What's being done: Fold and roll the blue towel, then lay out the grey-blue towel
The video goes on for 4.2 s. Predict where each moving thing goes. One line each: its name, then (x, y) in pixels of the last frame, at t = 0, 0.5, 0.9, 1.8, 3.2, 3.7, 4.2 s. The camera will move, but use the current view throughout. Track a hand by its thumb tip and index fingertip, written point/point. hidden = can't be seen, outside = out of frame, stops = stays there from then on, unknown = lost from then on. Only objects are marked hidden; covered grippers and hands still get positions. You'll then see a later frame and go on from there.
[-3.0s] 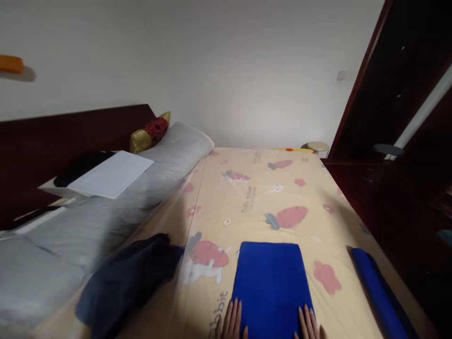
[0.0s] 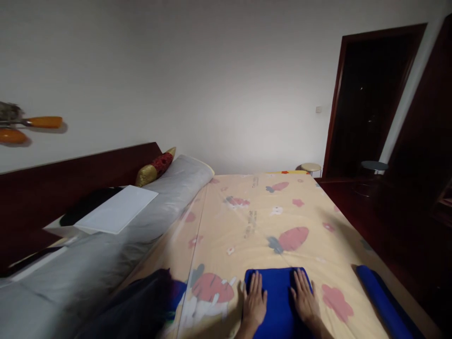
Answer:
blue towel: (279, 305) (279, 305) (279, 305) (279, 305) outside outside outside
left hand: (264, 294)/(263, 276) outside/(260, 329) outside outside outside outside outside
right hand: (291, 290)/(294, 275) outside/(306, 317) outside outside outside unknown

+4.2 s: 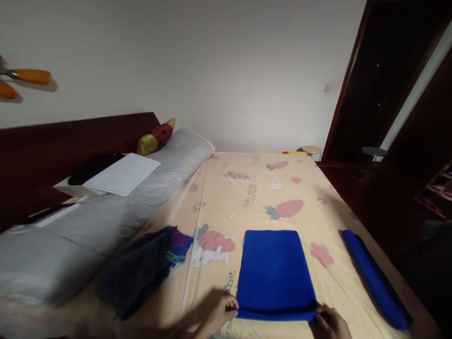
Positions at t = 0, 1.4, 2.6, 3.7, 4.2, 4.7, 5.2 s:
left hand: (237, 314)/(237, 312) (241, 314)/(242, 316) (252, 337)/(268, 318) (233, 315)/(236, 308) (233, 317)/(237, 313) (255, 326)/(262, 318) (250, 312)/(259, 305)
right hand: (316, 314)/(316, 316) (263, 335)/(260, 313) (311, 335)/(301, 318) (317, 314)/(314, 308) (321, 318)/(315, 303) (297, 321)/(294, 314) (300, 311)/(293, 306)

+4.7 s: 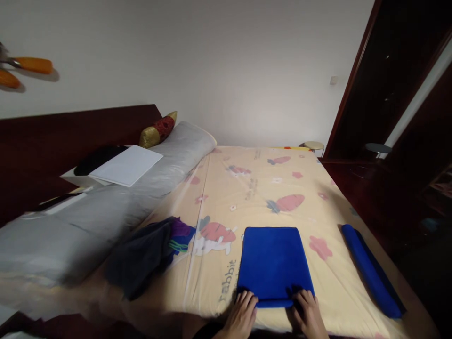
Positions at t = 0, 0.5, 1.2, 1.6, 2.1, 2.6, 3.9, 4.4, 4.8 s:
left hand: (253, 311)/(260, 303) (249, 298)/(258, 291) (261, 311)/(270, 291) (244, 295)/(251, 278) (243, 295)/(251, 279) (234, 307)/(250, 293) (255, 298)/(264, 281) (246, 289)/(254, 275) (246, 302)/(259, 290)
right hand: (294, 307)/(291, 301) (297, 299)/(290, 294) (292, 306)/(283, 291) (297, 300)/(298, 282) (298, 298)/(292, 285) (312, 317)/(303, 298) (294, 293)/(287, 282) (311, 291)/(308, 277) (302, 305)/(296, 292)

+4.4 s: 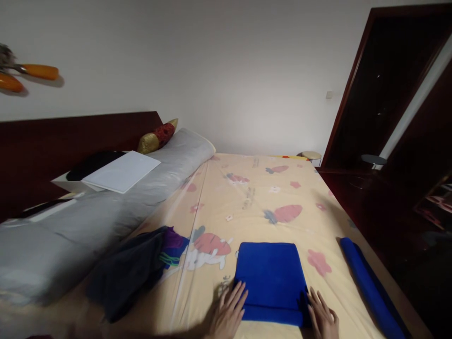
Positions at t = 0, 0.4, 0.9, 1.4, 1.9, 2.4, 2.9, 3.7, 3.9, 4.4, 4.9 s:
blue towel: (270, 282) (270, 281) (270, 272) (270, 275) (270, 275) (270, 274) stops
left hand: (241, 309)/(250, 293) (241, 325)/(254, 310) (259, 300)/(269, 283) (252, 298)/(262, 284) (242, 295)/(249, 279) (238, 293)/(243, 276) (236, 306)/(246, 292) (253, 293)/(257, 276) (246, 288)/(250, 273) (243, 284)/(246, 269) (238, 298)/(248, 282)
right hand: (310, 312)/(307, 295) (301, 329)/(294, 313) (284, 302)/(277, 290) (287, 297)/(282, 285) (295, 295)/(292, 281) (299, 294)/(293, 281) (299, 310)/(295, 296) (286, 294)/(283, 281) (290, 288)/(289, 275) (295, 288)/(290, 277) (298, 298)/(292, 284)

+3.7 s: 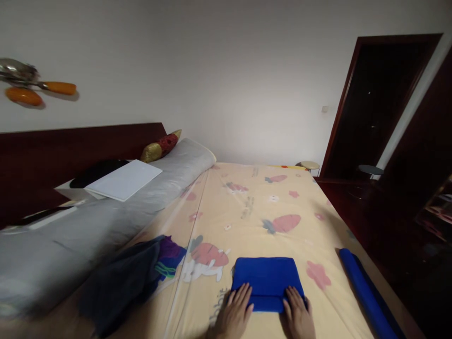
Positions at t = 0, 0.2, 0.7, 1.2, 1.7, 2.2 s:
left hand: (251, 307)/(255, 289) (243, 302)/(248, 285) (241, 298)/(244, 281) (235, 314)/(246, 295) (253, 307)/(263, 290) (250, 302)/(256, 287)
right hand: (285, 309)/(282, 295) (289, 303)/(288, 289) (295, 302)/(289, 291) (297, 314)/(291, 298) (281, 308)/(273, 295) (283, 302)/(280, 291)

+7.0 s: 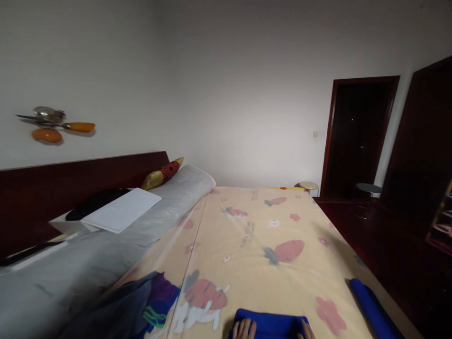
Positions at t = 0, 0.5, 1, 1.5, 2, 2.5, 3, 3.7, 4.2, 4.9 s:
blue towel: hidden hidden (274, 331) (272, 328) (274, 334) (274, 335) (271, 331) (272, 329) (281, 318) (325, 334)

